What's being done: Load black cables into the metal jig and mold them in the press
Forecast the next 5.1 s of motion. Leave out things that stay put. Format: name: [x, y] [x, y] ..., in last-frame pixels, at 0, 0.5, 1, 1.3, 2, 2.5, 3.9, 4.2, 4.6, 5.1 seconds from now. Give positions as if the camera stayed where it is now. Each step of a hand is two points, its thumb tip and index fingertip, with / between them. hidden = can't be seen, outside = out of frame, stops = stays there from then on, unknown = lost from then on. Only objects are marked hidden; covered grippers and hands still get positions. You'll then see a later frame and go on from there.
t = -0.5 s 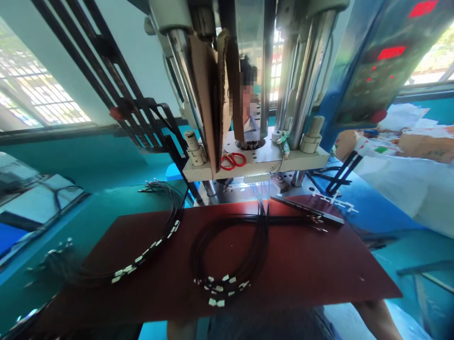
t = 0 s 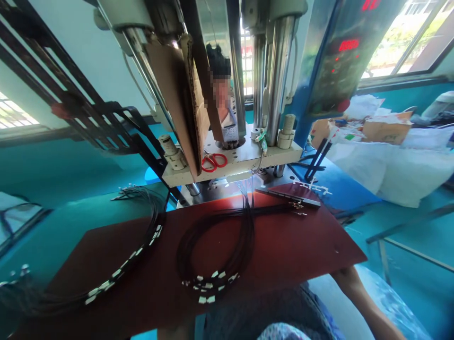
bundle of black cables with white tags: [246, 241] [246, 241] [246, 241] [214, 231] [232, 250] stops
long slotted metal jig bar: [289, 197] [289, 197] [289, 197] [289, 197] [284, 196] [296, 203] [298, 209] stops

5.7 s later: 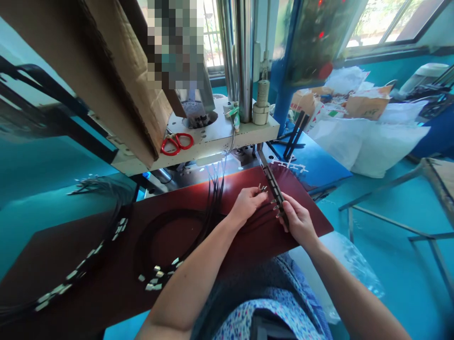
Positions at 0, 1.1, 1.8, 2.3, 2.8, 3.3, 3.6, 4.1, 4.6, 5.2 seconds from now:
bundle of black cables with white tags: [201, 236] [203, 234] [201, 232] [203, 229] [202, 230] [203, 228] [204, 227] [198, 222] [199, 219] [197, 219]
long slotted metal jig bar: [274, 188] [269, 190] [269, 191] [271, 191] [265, 191] [269, 193] [267, 192] stops
left hand: [268, 191]/[265, 199] [269, 194]/[266, 199] [264, 188]/[263, 190] [264, 186]/[261, 195] [259, 188]/[258, 196] [256, 182]/[254, 188] [254, 183]/[249, 190] [239, 172]/[242, 181] [252, 182]/[248, 188] [249, 182]/[242, 191]

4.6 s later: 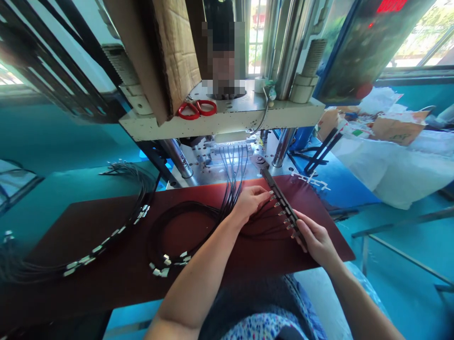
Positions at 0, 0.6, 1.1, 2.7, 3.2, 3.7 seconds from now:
bundle of black cables with white tags: [218, 220] [216, 219] [218, 220] [230, 196] [226, 206] [224, 205]
long slotted metal jig bar: [284, 206] [284, 206] [283, 208] hidden [269, 210] [269, 210]
left hand: [274, 192]/[268, 198] [272, 192]/[263, 200] [270, 192]/[265, 198] [240, 172]/[238, 169] stops

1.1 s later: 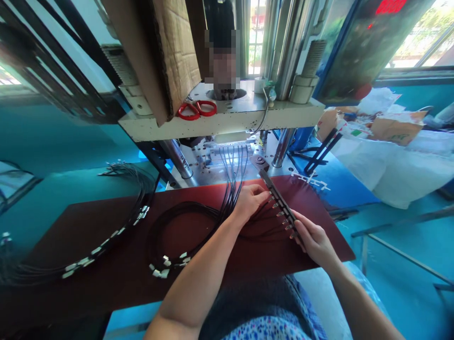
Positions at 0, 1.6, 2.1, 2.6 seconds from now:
bundle of black cables with white tags: [218, 220] [230, 196] [226, 206] [224, 205]
long slotted metal jig bar: [283, 208] hidden [269, 210] [269, 210]
left hand: [270, 192]/[265, 198] [240, 172]/[238, 169] stops

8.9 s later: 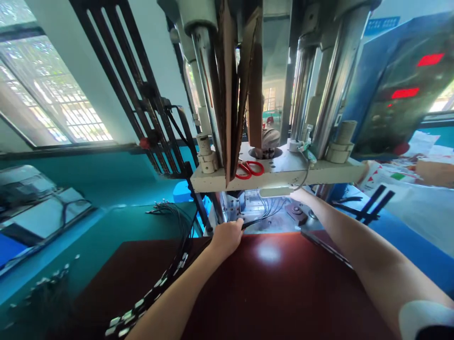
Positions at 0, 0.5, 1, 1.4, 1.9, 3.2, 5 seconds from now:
bundle of black cables with white tags: [195, 260] [206, 248] [209, 252] [235, 236] [242, 232] stops
left hand: [241, 230]/[240, 230] [245, 222]/[243, 224] [252, 229]/[248, 228] [260, 210]/[261, 200] [261, 209]/[265, 200] [260, 211]/[268, 199] [262, 207]/[261, 195]

